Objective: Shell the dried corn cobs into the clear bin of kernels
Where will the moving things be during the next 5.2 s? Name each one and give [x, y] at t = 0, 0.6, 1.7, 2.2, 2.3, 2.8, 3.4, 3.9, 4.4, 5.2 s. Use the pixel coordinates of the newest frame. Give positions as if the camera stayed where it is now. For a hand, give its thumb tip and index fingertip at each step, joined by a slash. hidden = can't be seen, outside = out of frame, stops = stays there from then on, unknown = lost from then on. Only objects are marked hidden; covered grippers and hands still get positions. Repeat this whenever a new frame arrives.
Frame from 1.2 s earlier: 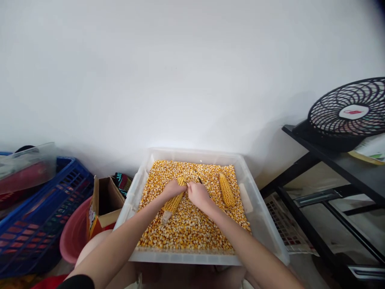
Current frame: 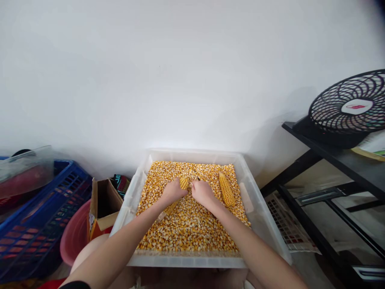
large yellow corn cob with pale tip: [175, 195] [179, 189] [180, 188] [176, 187] stops
left hand: [185, 191]/[179, 185] [191, 186]/[187, 175] [192, 188]/[190, 177] [188, 191]/[186, 178] [187, 192]/[187, 178] [187, 190]/[187, 177] [186, 192]/[188, 178] [185, 192]/[188, 180] [185, 193]/[189, 181] [183, 192]/[192, 181]
right hand: [193, 185]/[193, 189] [194, 171]/[190, 175] [191, 175]/[187, 170] [191, 183]/[185, 173] [191, 185]/[185, 174] [193, 179]/[188, 174] [194, 180]/[188, 176] [194, 183]/[188, 178] [194, 183]/[189, 180] [195, 184]/[192, 181]

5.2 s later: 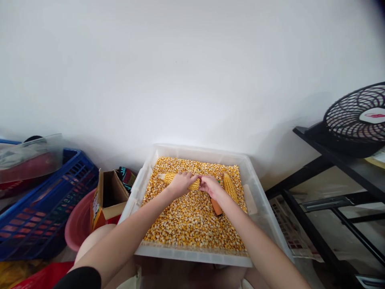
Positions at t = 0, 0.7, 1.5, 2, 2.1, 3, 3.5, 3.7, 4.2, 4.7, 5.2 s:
right hand: [201, 182]/[198, 178] [202, 177]/[200, 177] [201, 179]/[198, 177] [199, 184]/[193, 178] [200, 184]/[193, 179] [199, 185]/[191, 176] [198, 183]/[192, 177] [197, 185]/[191, 177] [198, 185]/[191, 178] [194, 189]/[188, 178] [194, 189]/[189, 177]

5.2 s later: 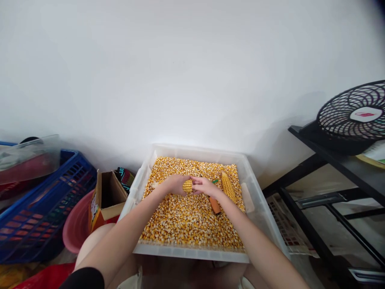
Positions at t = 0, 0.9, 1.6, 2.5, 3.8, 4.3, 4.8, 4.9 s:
left hand: [185, 195]/[190, 181] [187, 187]/[190, 174] [187, 191]/[191, 184] [185, 190]/[189, 187] [182, 187]/[185, 190] [181, 184]/[186, 187] [178, 183]/[183, 190] [178, 183]/[183, 191]
right hand: [192, 188]/[187, 177] [196, 178]/[189, 171] [194, 183]/[188, 176] [193, 185]/[188, 176] [192, 187]/[190, 187] [192, 181]/[188, 173] [191, 186]/[185, 175] [192, 185]/[186, 174]

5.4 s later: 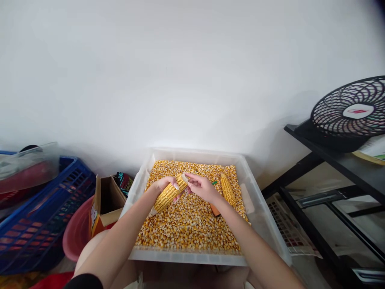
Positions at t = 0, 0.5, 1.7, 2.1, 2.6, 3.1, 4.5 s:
large yellow corn cob with pale tip: [170, 193] [171, 195] [174, 194] [173, 196] [183, 182] [193, 185] [191, 191]
left hand: [175, 187]/[186, 192] [176, 189]/[183, 195] [178, 186]/[191, 190] [177, 189]/[192, 193] [190, 169]/[184, 166] [183, 162]/[191, 165] [187, 167]/[193, 180]
right hand: [189, 186]/[183, 174] [190, 187]/[182, 175] [190, 178]/[185, 172] [188, 180]/[180, 175] [190, 175]/[186, 170] [196, 172]/[188, 173] [193, 175]/[183, 183]

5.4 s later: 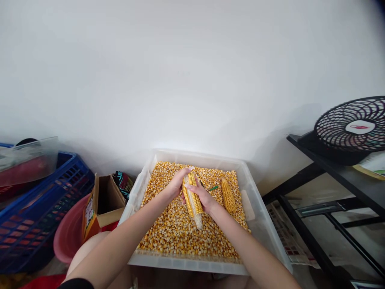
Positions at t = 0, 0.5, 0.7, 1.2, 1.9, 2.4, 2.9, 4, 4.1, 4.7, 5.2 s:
large yellow corn cob with pale tip: [192, 197] [191, 198] [193, 196] [194, 194] [197, 196] [196, 198] [197, 196] [200, 184] [200, 186] [206, 198] [204, 195]
left hand: [190, 169]/[197, 180] [191, 171]/[196, 179] [191, 170]/[195, 176] [196, 173]/[192, 170] [195, 175]/[194, 171] [193, 173]/[193, 171] [198, 178]/[195, 169] [204, 183]/[202, 179] [206, 186]/[205, 184] [209, 197]/[209, 196] [212, 201]/[214, 192]
right hand: [188, 186]/[185, 182] [192, 182]/[185, 185] [191, 182]/[187, 180] [194, 177]/[188, 178] [199, 176]/[189, 178] [196, 179]/[189, 176] [203, 175]/[188, 182] [206, 173]/[196, 172] [207, 173]/[199, 172] [202, 177]/[198, 177] [204, 174]/[201, 175]

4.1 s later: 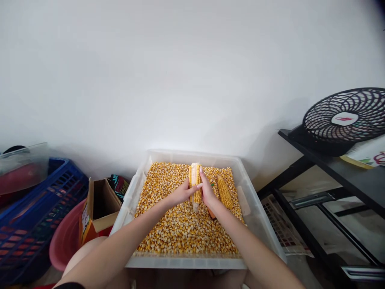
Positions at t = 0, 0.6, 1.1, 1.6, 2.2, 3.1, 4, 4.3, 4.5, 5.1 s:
large yellow corn cob with pale tip: [196, 185] [201, 197] stops
left hand: [201, 185]/[200, 183] [203, 195]/[204, 194] [207, 200]/[209, 190] [207, 204]/[209, 193] [204, 212]/[208, 193] [207, 212]/[210, 192] [208, 207]/[208, 198] [206, 206]/[205, 202] [206, 203]/[203, 202] [204, 196]/[197, 201]
right hand: [201, 171]/[194, 171] [196, 176]/[192, 176] [198, 173]/[195, 174] [200, 171]/[197, 175] [201, 170]/[197, 176] [204, 169]/[200, 174] stops

